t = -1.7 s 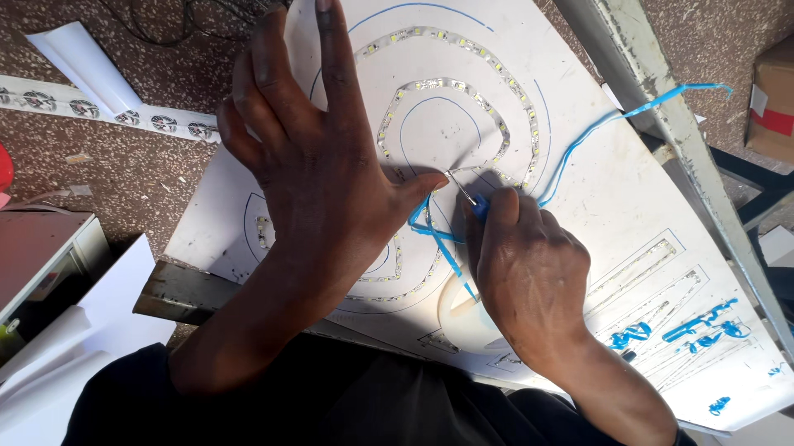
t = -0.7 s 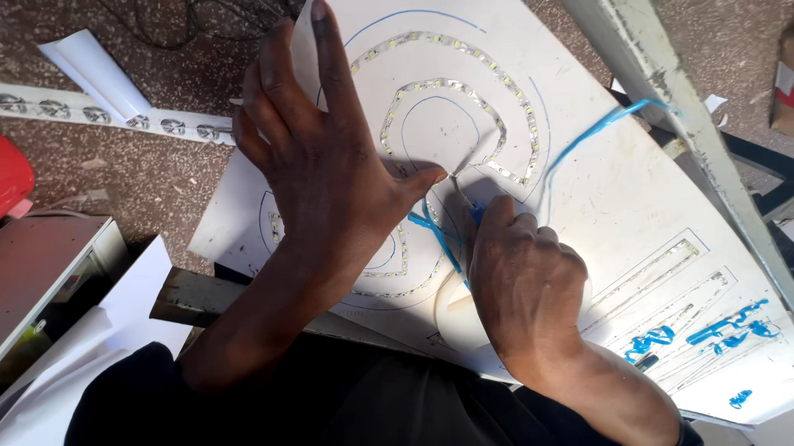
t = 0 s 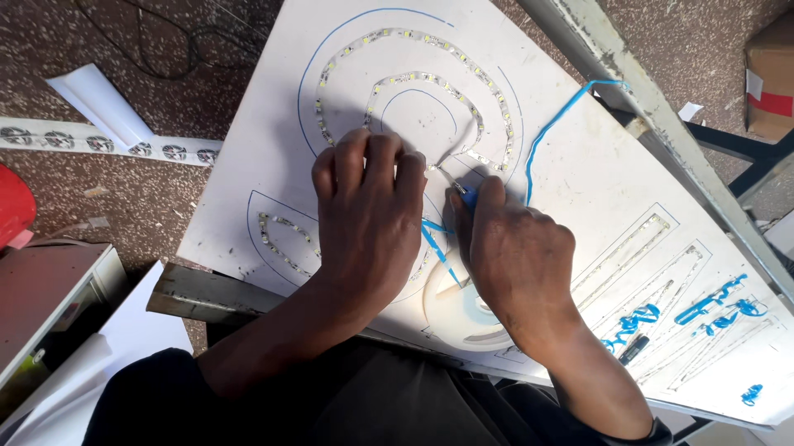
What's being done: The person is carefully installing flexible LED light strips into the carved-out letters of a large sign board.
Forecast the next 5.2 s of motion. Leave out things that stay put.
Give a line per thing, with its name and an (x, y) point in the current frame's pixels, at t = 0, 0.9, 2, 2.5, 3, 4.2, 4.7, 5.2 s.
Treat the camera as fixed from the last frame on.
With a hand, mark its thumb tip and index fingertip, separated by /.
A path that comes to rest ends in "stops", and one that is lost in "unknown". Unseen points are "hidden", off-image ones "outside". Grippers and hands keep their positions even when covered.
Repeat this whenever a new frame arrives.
blue utility knife: (466, 195) (522, 254) (623, 291) stops
left hand: (393, 166)/(408, 163) (438, 296)/(442, 289) (421, 136)/(481, 114) (422, 138)/(472, 114) (418, 129)/(476, 110) (410, 142)/(477, 133) (390, 155)/(469, 154) (387, 159)/(469, 161)
right hand: (457, 194)/(495, 210) (515, 250)/(535, 240) (486, 150)/(495, 157) (489, 168)/(491, 171) (499, 171)/(508, 146) (460, 188)/(466, 176) (472, 195)/(471, 185) (478, 200)/(475, 194)

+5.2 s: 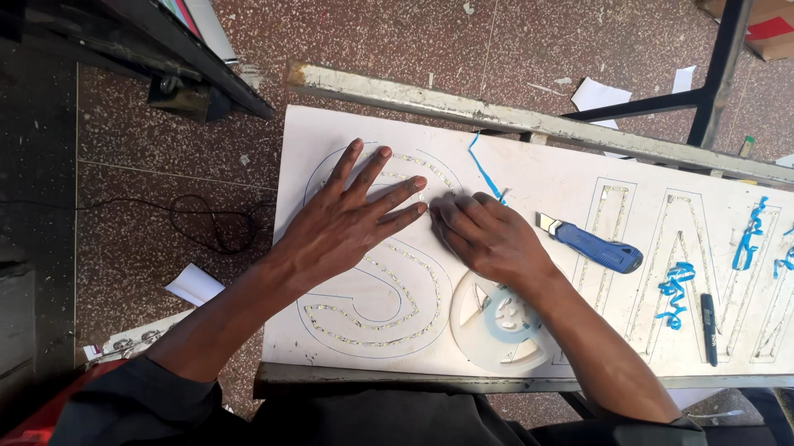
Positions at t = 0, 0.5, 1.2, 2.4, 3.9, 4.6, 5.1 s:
blue utility knife: (593, 247) (593, 247) (593, 247) (632, 309) (683, 359) stops
white reel with LED strip: (509, 315) (509, 315) (509, 315) (544, 350) (533, 321) stops
long blue backing tape strip: (484, 171) (484, 171) (484, 171) (484, 171) (571, 181) (587, 175) (570, 219)
blue-backed LED strip: hidden hidden hidden (538, 220) (528, 246) (551, 251) (532, 239)
left hand: (375, 226)/(425, 203) (390, 234)/(425, 209) (403, 236)/(429, 210) (507, 285)/(479, 258) (523, 275)/(533, 263) (561, 272)/(567, 269) (538, 258)/(545, 253)
right hand: (440, 224)/(435, 221) (456, 222)/(444, 210) (480, 226)/(456, 213) (612, 302)/(627, 286) (614, 216)/(620, 210) (633, 199)/(635, 172) (602, 234)/(616, 213)

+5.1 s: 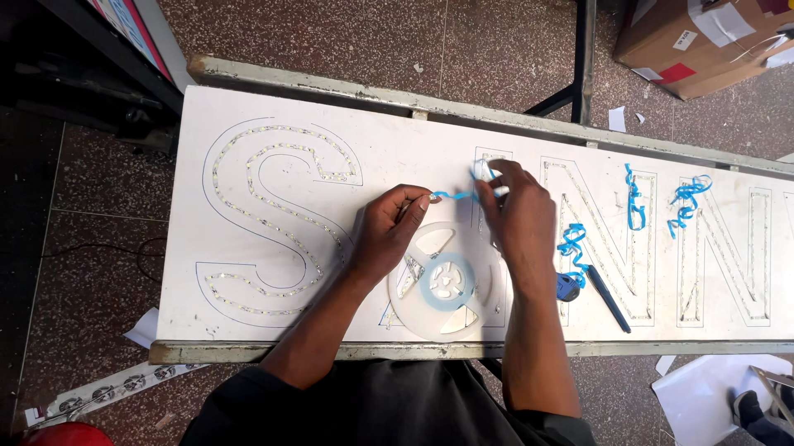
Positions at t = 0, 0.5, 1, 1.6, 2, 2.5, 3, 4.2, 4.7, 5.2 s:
blue utility knife: (566, 287) (566, 287) (566, 287) (566, 287) (558, 284) (664, 425) outside outside outside outside
white reel with LED strip: (445, 281) (445, 281) (445, 281) (454, 293) (462, 302) (515, 354) outside outside outside outside
long blue backing tape strip: (469, 188) (448, 213) (631, 177) (618, 246) stops
blue-backed LED strip: (428, 198) (429, 211) (418, 232) (411, 249) (411, 261) (443, 299) outside outside outside outside
left hand: (421, 201)/(431, 200) (429, 209)/(436, 210) (437, 229)/(434, 232) (443, 276)/(423, 240) (440, 270)/(440, 264) (487, 317)/(487, 307) outside outside outside outside
right hand: (478, 181)/(489, 165) (440, 212)/(442, 211) (713, 135)/(707, 138) (595, 271)/(595, 261) (532, 284)/(545, 261) (637, 396)/(586, 349) outside outside outside outside

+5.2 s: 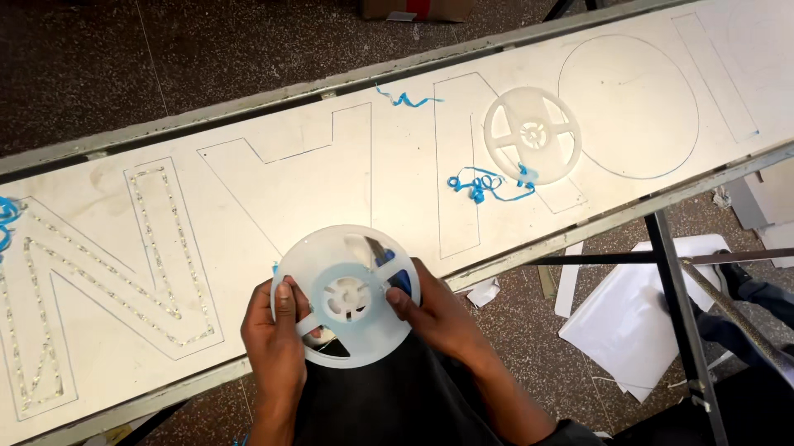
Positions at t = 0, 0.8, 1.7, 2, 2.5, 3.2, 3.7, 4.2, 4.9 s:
blue utility knife: (395, 273) (608, 94) (551, 73) (586, 96) stops
white reel with LED strip: (346, 297) (320, 242) (387, 249) (389, 241) (359, 229) (315, 183) (311, 178) (306, 173) (334, 218)
empty white plastic reel: (532, 135) (592, 52) (587, 30) stops
tangle of blue backing tape: (486, 185) (595, 107) (623, 95) stops
blue-backed LED strip: (275, 275) (253, 241) (326, 242) (327, 224) (320, 250) (164, 199) outside (24, 301) (295, 234)
left hand: (281, 282)/(294, 285) (258, 239)/(279, 243) (332, 243)/(350, 244) (326, 237)/(346, 231) (313, 256)/(323, 245) (182, 210)/(205, 192) outside/(38, 189) outside (305, 250)/(301, 215)
right hand: (393, 286)/(393, 271) (609, 118)/(618, 114) (550, 94)/(564, 80) (516, 137)/(530, 113) (323, 249)/(319, 223) (281, 296)/(293, 200) (250, 227)/(250, 192) (337, 181)/(326, 189) (323, 206)/(317, 197)

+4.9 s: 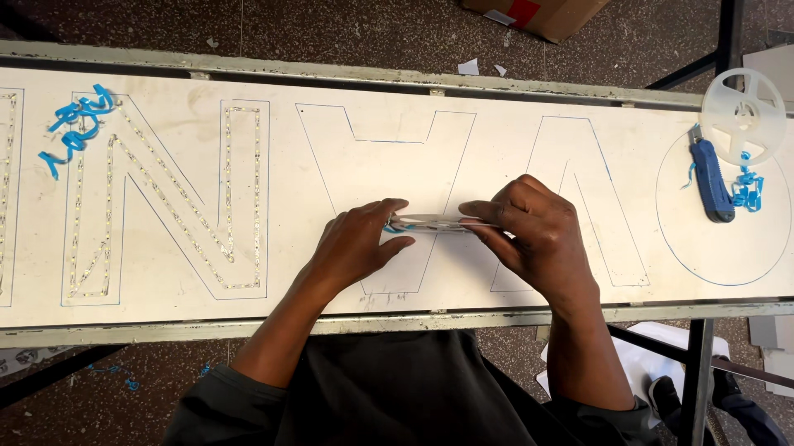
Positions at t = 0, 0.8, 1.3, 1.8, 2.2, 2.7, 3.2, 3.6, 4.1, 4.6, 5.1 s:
white reel with LED strip: (444, 224) (440, 235) (521, 287) (478, 270) (479, 247) (561, 261) (494, 243) (496, 224) (494, 211) (513, 249) (519, 248)
blue-backed LED strip: (395, 225) (341, 247) (393, 237) (394, 227) (379, 216) (390, 213) (393, 180) (436, 149) (413, 172) (337, 196) (279, 185)
left hand: (402, 245)/(404, 209) (380, 251)/(381, 253) (335, 218)/(335, 226) (372, 230)/(367, 224) (412, 249)/(414, 242) (350, 208)/(346, 209) (396, 216)/(399, 186) (446, 195)/(450, 181) (405, 188)/(408, 186) (295, 173)/(301, 169) (224, 192)/(216, 165)
right hand: (464, 218)/(463, 207) (437, 271)/(433, 239) (625, 209)/(630, 201) (428, 289)/(433, 272) (450, 293)/(448, 277) (466, 274)/(499, 247) (445, 275)/(463, 260) (518, 281)/(510, 269) (502, 260)/(503, 250) (466, 288)/(479, 272) (483, 261)/(499, 238)

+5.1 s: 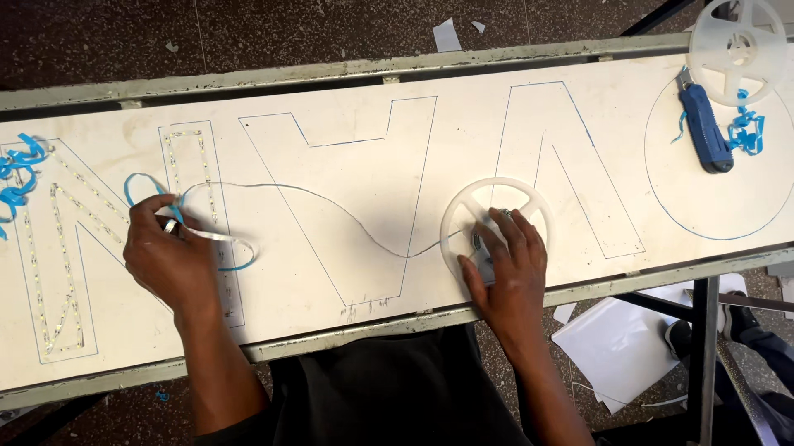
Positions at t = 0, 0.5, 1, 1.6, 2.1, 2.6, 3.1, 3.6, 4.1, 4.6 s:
white reel with LED strip: (498, 235) (481, 218) (448, 251) (461, 172) (465, 153) (468, 162) (542, 159) (590, 213) (649, 203) (649, 203)
blue-backed LED strip: (236, 204) (319, 242) (317, 215) (297, 219) (317, 233) (305, 233) (287, 212) (314, 204) (342, 216) (354, 272)
left hand: (177, 223)/(160, 197) (412, 247)/(415, 239) (354, 226)/(354, 225) (281, 200)/(279, 201) (280, 212)/(279, 215) (413, 239)/(408, 236) (347, 220)/(345, 220) (328, 214)/(325, 177) (337, 263)/(321, 191) (136, 262)/(207, 229)
right hand: (460, 255)/(474, 229) (448, 267)/(448, 257) (430, 290)/(447, 265) (530, 243)/(542, 229) (483, 226)/(471, 208) (464, 224)/(469, 216) (594, 198)/(589, 184) (516, 212)/(513, 190) (353, 268)/(356, 213) (566, 240)/(549, 225)

